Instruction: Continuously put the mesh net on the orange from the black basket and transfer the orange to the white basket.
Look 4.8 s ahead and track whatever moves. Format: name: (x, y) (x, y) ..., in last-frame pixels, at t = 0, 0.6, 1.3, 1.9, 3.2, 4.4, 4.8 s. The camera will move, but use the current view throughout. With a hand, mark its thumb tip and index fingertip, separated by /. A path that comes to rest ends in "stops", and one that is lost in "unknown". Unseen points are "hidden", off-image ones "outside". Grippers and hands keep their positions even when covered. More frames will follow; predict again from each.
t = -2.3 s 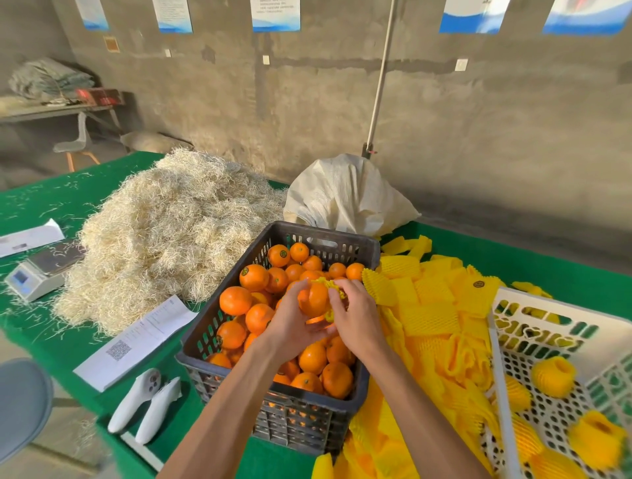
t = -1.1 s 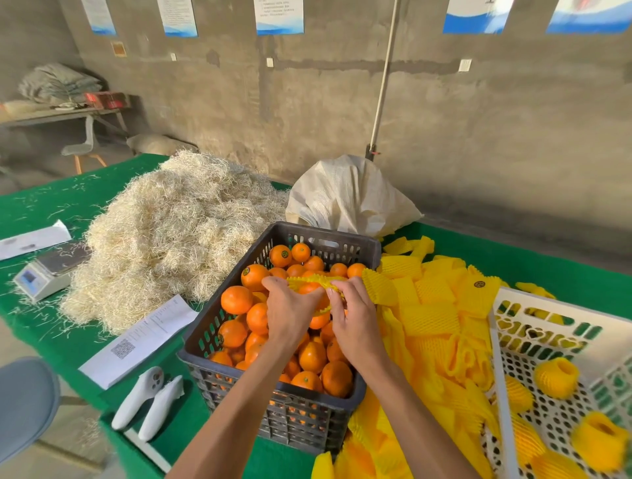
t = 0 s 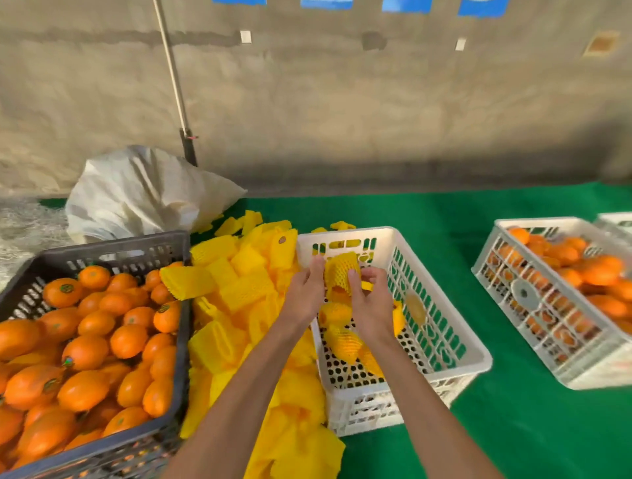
orange: (342, 276) (369, 336) (367, 316) stops
yellow mesh net: (342, 271) (369, 333) (367, 316) stops
orange: hidden hidden hidden hidden (99, 383) (106, 335) (85, 345)
yellow mesh net: hidden hidden hidden (232, 338) (116, 342) (135, 328) (83, 329)
left hand: (321, 254)/(339, 278) (368, 292)/(366, 309) (280, 288)/(286, 300) (200, 311)/(205, 323) (84, 380)/(87, 359) (61, 333)/(98, 339) (76, 325)/(40, 342)
right hand: (353, 269)/(359, 271) (388, 328)/(387, 327) (285, 316)/(283, 304) (222, 342)/(233, 345) (113, 345)/(118, 354) (119, 320)/(121, 333) (89, 325)/(93, 322)

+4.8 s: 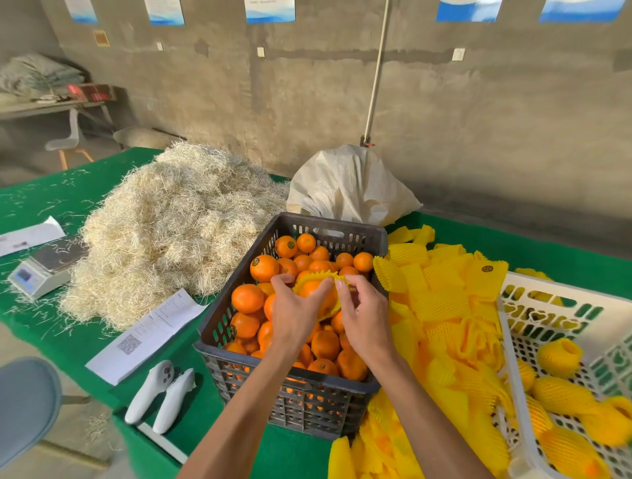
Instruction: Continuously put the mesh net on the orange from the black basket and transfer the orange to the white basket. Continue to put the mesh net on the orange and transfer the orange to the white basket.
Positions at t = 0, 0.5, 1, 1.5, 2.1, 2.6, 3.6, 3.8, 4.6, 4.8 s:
orange: (316, 294) (336, 296) (364, 278) (529, 325) (570, 404) (588, 419) stops
yellow mesh net: (318, 281) (339, 285) (372, 271) (531, 318) (576, 398) (588, 419) stops
yellow mesh net: hidden hidden hidden hidden hidden hidden (401, 274) (387, 274) (324, 294) (331, 294)
left hand: (330, 278)/(298, 279) (346, 305)/(335, 286) (368, 288)/(360, 273) (529, 300)/(564, 314) (612, 356)/(584, 370) (550, 313)/(573, 329) (379, 264)/(388, 280) (380, 266)/(391, 280) (283, 314)/(276, 290) (290, 308)/(280, 299)
right hand: (341, 282)/(339, 280) (356, 287)/(353, 277) (383, 278)/(389, 269) (567, 321)/(571, 309) (607, 407)/(614, 393) (542, 344)/(541, 326) (409, 283)/(416, 278) (385, 272)/(387, 263) (330, 291)/(335, 283) (336, 291)/(340, 284)

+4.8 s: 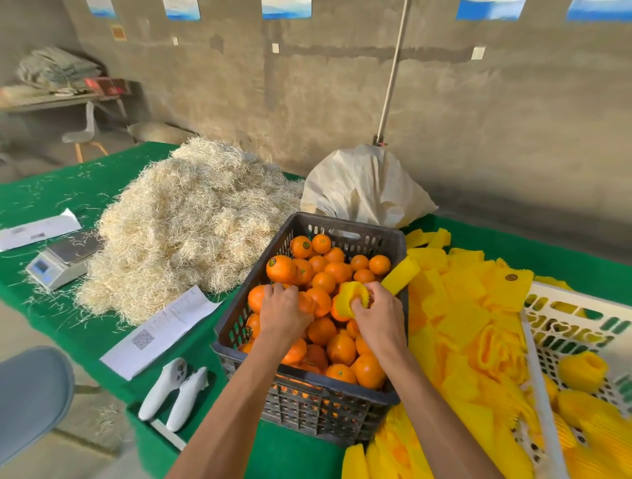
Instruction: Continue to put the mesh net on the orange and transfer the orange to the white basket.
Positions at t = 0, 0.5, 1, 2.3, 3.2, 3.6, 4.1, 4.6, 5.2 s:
orange: (299, 304) (362, 295) (351, 310) (340, 287) (493, 307) (607, 374) (584, 383) (548, 359) (548, 359)
yellow mesh net: (351, 298) (356, 293) (362, 287) (346, 276) (494, 304) (609, 369) (585, 379) (548, 359) (548, 359)
left hand: (307, 311)/(297, 301) (367, 284)/(366, 286) (373, 301)/(346, 316) (360, 282)/(353, 297) (518, 309)/(495, 292) (612, 373)/outside (611, 364)/(623, 367) (424, 303)/(434, 300) (369, 286)/(372, 287)
right hand: (356, 296)/(360, 288) (363, 300)/(365, 299) (382, 275)/(381, 279) (367, 292)/(370, 284) (548, 323)/(542, 299) (631, 386)/outside (604, 392)/outside (416, 356)/(429, 338) (404, 303)/(414, 285)

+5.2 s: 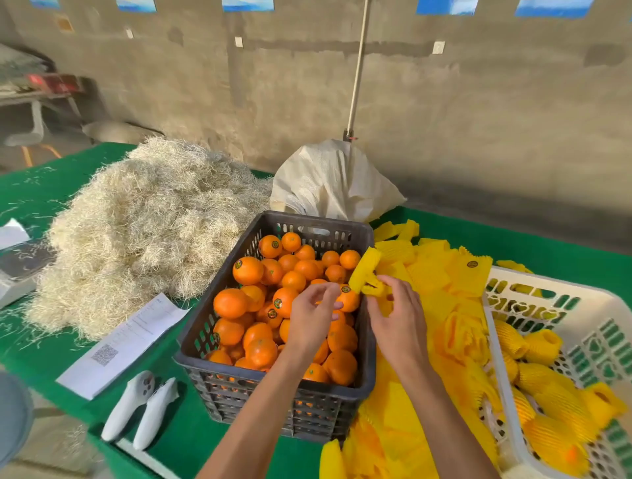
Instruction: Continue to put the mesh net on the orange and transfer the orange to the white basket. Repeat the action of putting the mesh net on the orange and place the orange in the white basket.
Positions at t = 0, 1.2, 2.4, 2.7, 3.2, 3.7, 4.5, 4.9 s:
orange: (286, 301) (295, 284) (327, 288) (365, 290) (498, 309) (510, 339) (552, 361) (573, 373)
yellow mesh net: (375, 287) (347, 301) (331, 277) (363, 283) (490, 302) (503, 336) (548, 359) (573, 373)
left hand: (334, 283)/(339, 284) (314, 284)/(285, 274) (327, 286)/(329, 285) (377, 287)/(344, 282) (509, 325)/(506, 304) (541, 344)/(542, 320) (308, 285)/(299, 269) (314, 312)/(322, 291)
right hand: (370, 298)/(379, 279) (350, 289)/(353, 283) (348, 281)/(348, 275) (399, 285)/(400, 281) (551, 331)/(547, 317) (567, 355)/(566, 341) (346, 279)/(357, 261) (351, 269)/(361, 253)

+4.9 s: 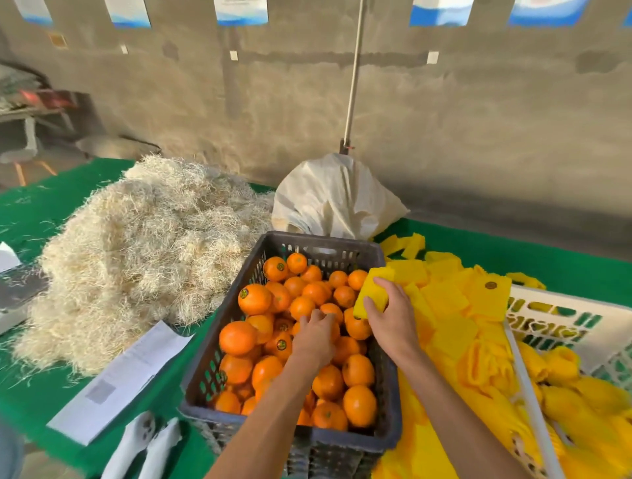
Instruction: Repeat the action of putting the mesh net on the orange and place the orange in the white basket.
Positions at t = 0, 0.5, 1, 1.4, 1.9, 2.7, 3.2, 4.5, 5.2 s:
orange: (324, 328) (347, 304) (392, 326) (380, 332) (377, 320) (577, 382) hidden hidden (569, 424)
yellow mesh net: (373, 291) (382, 301) (390, 311) (396, 320) (394, 315) (598, 379) hidden hidden (569, 424)
orange: hidden hidden hidden hidden hidden hidden hidden (303, 360) (353, 336)
yellow mesh net: hidden hidden hidden hidden hidden hidden hidden (332, 327) (344, 361)
left hand: (327, 342)/(334, 318) (347, 295)/(358, 306) (411, 325)/(413, 321) (420, 340)/(411, 359) (394, 321)/(365, 323) (629, 396)/outside (545, 359)/(516, 342) (310, 362)/(286, 366) (339, 323)/(353, 333)
right hand: (367, 298)/(376, 279) (384, 307)/(389, 297) (401, 344)/(408, 333) (431, 322)/(431, 309) (422, 340)/(429, 313) (613, 419)/outside (542, 371)/(546, 344) (336, 326)/(337, 315) (352, 357)/(354, 346)

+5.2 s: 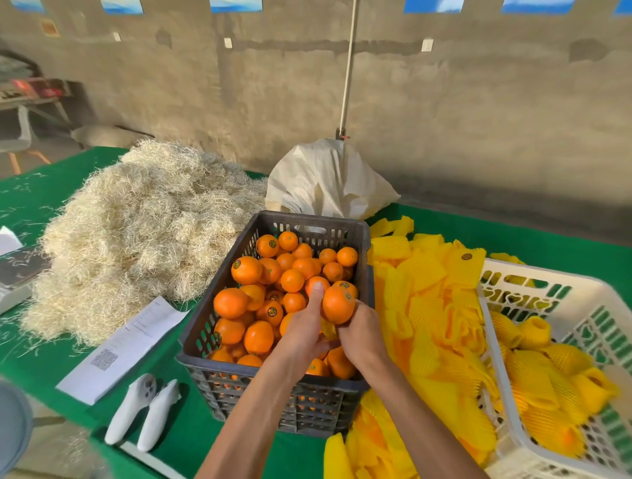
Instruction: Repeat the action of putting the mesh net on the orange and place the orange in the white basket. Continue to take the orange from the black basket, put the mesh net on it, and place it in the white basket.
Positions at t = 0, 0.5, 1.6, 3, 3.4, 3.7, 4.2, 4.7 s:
orange: (338, 304) (320, 309) (355, 294) (499, 354) (499, 354) (499, 354) (499, 354) hidden
yellow mesh net: (331, 329) (334, 312) (358, 281) (499, 354) (499, 354) (499, 354) (499, 354) hidden
yellow mesh net: hidden hidden hidden hidden hidden hidden (418, 310) (339, 291)
left hand: (319, 281)/(334, 293) (308, 286)/(320, 319) (375, 291)/(354, 275) (478, 312)/(482, 303) (389, 302)/(394, 298) (378, 302)/(386, 300) (382, 303)/(386, 301) (331, 300)/(345, 306)
right hand: (334, 317)/(336, 307) (338, 304)/(333, 294) (388, 284)/(386, 277) (463, 333)/(464, 322) (401, 348)/(398, 337) (398, 348)/(424, 328) (412, 304)/(416, 292) (336, 305)/(341, 285)

